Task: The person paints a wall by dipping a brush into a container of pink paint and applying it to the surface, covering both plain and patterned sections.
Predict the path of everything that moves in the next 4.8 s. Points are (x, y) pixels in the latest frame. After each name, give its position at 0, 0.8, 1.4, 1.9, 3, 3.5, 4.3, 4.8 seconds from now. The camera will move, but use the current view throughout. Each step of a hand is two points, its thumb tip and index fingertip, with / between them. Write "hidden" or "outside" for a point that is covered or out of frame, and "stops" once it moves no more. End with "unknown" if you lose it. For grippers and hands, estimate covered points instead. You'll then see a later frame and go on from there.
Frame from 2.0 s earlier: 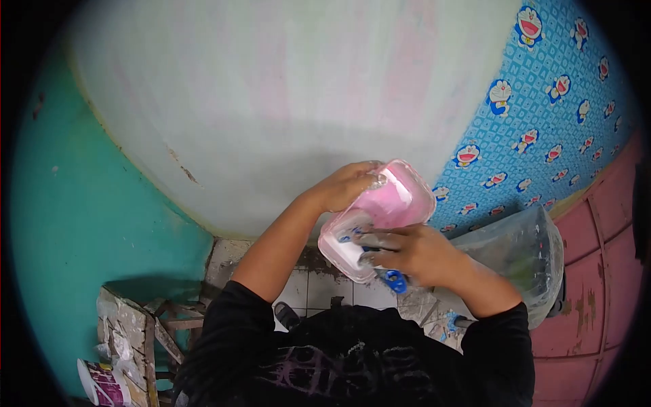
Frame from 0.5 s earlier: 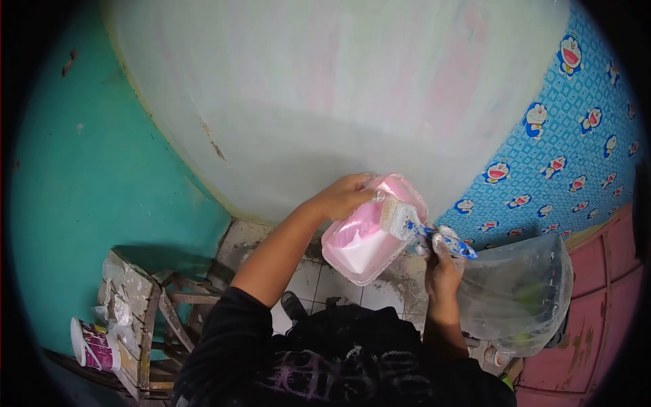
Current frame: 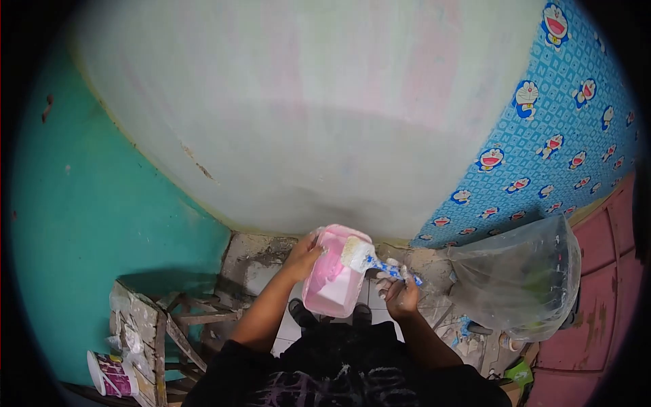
pink plastic paint container: (337, 272) (280, 260) (299, 258) (315, 263) (317, 267) (317, 263) (308, 263) (321, 269)
blue-handled paintbrush: (374, 263) (372, 237) (391, 204) (383, 221) (375, 228) (390, 187) (379, 226) (392, 206)
left hand: (324, 248)/(329, 233) (265, 249)/(269, 236) (287, 248)/(289, 238) (308, 254)/(305, 246) (309, 260)/(306, 249) (309, 255)/(305, 242) (299, 258)/(296, 244) (311, 263)/(306, 250)
right hand: (406, 269)/(387, 264) (381, 250)/(375, 247) (396, 205)/(392, 206) (383, 230)/(382, 228) (375, 232)/(375, 232) (388, 206)/(387, 198) (370, 238)/(374, 233) (390, 216)/(390, 215)

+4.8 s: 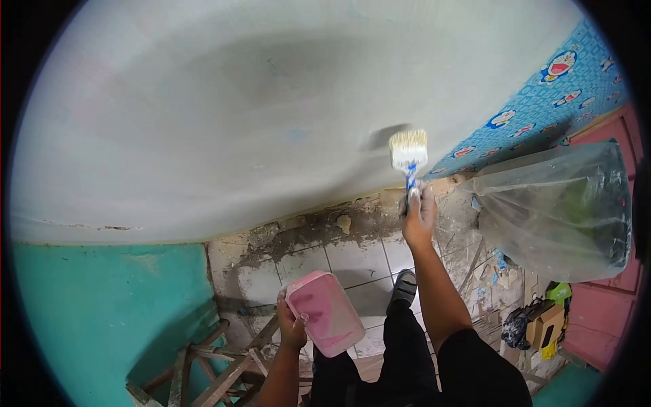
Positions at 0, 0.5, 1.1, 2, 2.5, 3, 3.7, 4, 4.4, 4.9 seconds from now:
pink plastic paint container: (324, 313) (355, 314) (361, 310) (348, 309) (325, 317) (316, 314) (307, 319) (298, 323) (289, 324) (282, 328)
blue-handled paintbrush: (410, 170) (404, 187) (425, 154) (386, 166) (386, 157) (361, 196) (344, 200) (325, 184) (345, 184) (289, 191)
left hand: (305, 314)/(289, 286) (337, 317)/(322, 297) (345, 312)/(325, 288) (332, 313)/(311, 289) (307, 320)/(284, 296) (299, 318)/(277, 299) (292, 323)/(270, 305) (283, 329)/(262, 311) (276, 329)/(257, 314) (269, 334)/(250, 319)
right hand: (413, 191)/(411, 189) (408, 200)/(405, 201) (428, 173)/(425, 171) (386, 185)/(382, 188) (397, 190)/(385, 188) (363, 211)/(363, 214) (348, 211)/(345, 219) (335, 200)/(327, 206) (344, 198)/(340, 207) (303, 210)/(295, 215)

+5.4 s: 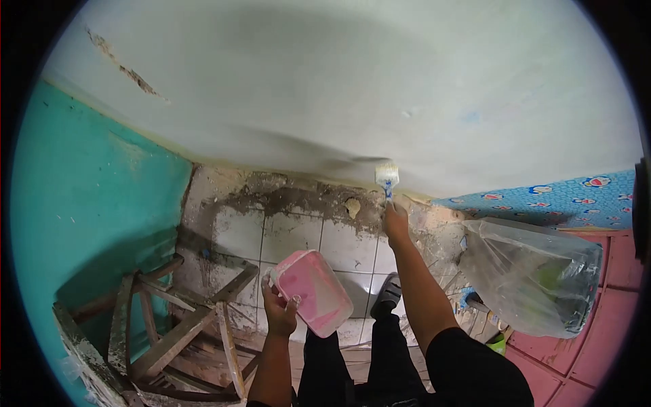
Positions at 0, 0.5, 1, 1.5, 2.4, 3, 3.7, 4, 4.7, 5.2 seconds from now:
pink plastic paint container: (312, 293) (315, 340) outside hidden hidden hidden hidden hidden hidden hidden
blue-handled paintbrush: (389, 186) (571, 202) hidden hidden hidden hidden hidden hidden hidden hidden
left hand: (297, 295)/(270, 271) (266, 327)/(247, 279) unknown
right hand: (389, 202)/(383, 205) (574, 243)/(556, 231) unknown

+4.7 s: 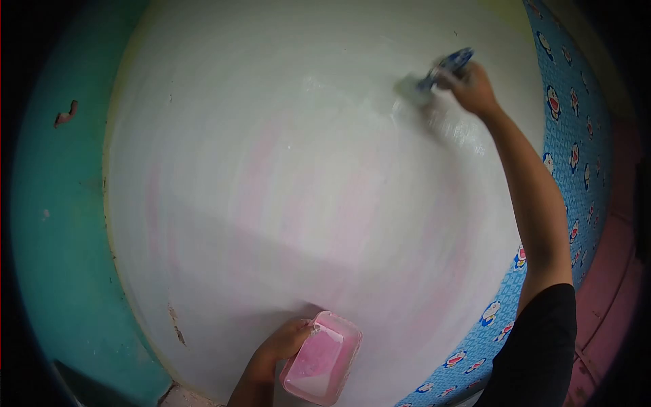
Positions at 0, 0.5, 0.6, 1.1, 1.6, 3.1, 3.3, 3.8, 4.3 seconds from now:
pink plastic paint container: (321, 357) (317, 362) (317, 362) (309, 366) (300, 367) (269, 373) (265, 372) (256, 372) (233, 363)
blue-handled paintbrush: (430, 80) (404, 162) (430, 98) (363, 180) (352, 173) (257, 176) (320, 58) (245, 148) (225, 174)
left hand: (316, 325)/(321, 334) (312, 330)/(317, 337) (311, 329)/(317, 337) (302, 335)/(309, 342) (290, 336)/(298, 343) (253, 348)/(261, 354) (250, 347)/(258, 352) (241, 346)/(251, 350) (218, 335)/(226, 342)
right hand: (437, 69)/(435, 69) (412, 157)/(409, 154) (439, 90)/(435, 86) (371, 181)/(365, 176) (372, 185)/(355, 175) (269, 177)/(259, 166) (322, 50)/(328, 45) (248, 148)/(249, 141) (240, 180)/(225, 172)

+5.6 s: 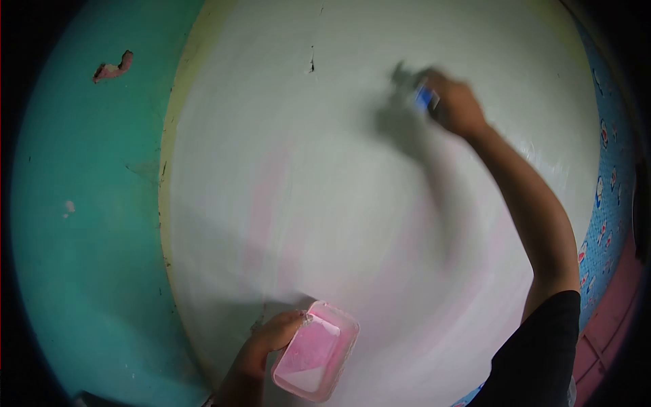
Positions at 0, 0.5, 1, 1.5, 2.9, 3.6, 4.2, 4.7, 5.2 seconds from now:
pink plastic paint container: (316, 351) (286, 347) (266, 347) (254, 347) (231, 342) (247, 344) (261, 350) (260, 354) (306, 368)
blue-handled paintbrush: (415, 86) (414, 43) (302, 186) (291, 168) (248, 160) (312, 112) (310, 135) (309, 143) (364, 368)
left hand: (307, 318)/(315, 325) (278, 315)/(290, 321) (257, 316)/(269, 323) (245, 314)/(257, 321) (219, 311)/(230, 319) (238, 315)/(250, 323) (250, 322)/(262, 329) (249, 323)/(261, 329) (294, 336)/(304, 336)
right hand: (429, 101)/(419, 85) (424, 35)/(423, 31) (319, 196)/(302, 181) (313, 180)/(284, 169) (257, 151)/(251, 142) (325, 109)/(315, 102) (317, 127)/(316, 123) (332, 162)/(310, 147) (378, 372)/(377, 366)

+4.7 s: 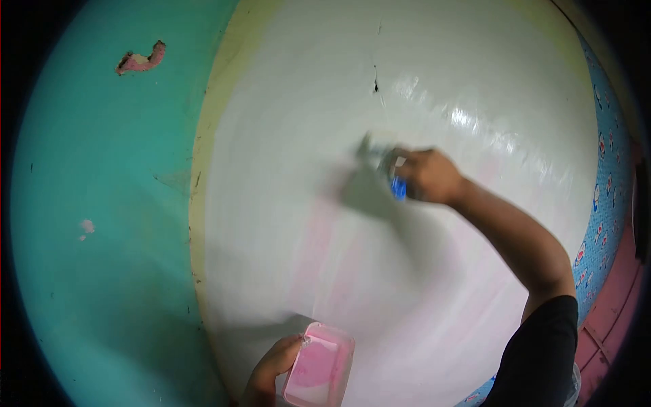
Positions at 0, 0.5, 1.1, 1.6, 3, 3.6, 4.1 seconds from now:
pink plastic paint container: (320, 367) (372, 373) (484, 387) (504, 389) (480, 395) (481, 393) (474, 398)
blue-handled paintbrush: (387, 163) (436, 360) (499, 390) (523, 389) (519, 376) (507, 383) (500, 388)
left hand: (307, 338)/(317, 343) (360, 345)/(366, 343) (488, 363)/(484, 365) (513, 366)/(507, 369) (487, 374)/(480, 374) (482, 375)/(475, 375) (473, 380)/(466, 380)
right hand: (407, 182)/(389, 167) (448, 361)/(448, 356) (506, 398)/(499, 399) (530, 396)/(527, 397) (519, 378)/(520, 372) (507, 384)/(508, 380) (515, 386)/(507, 387)

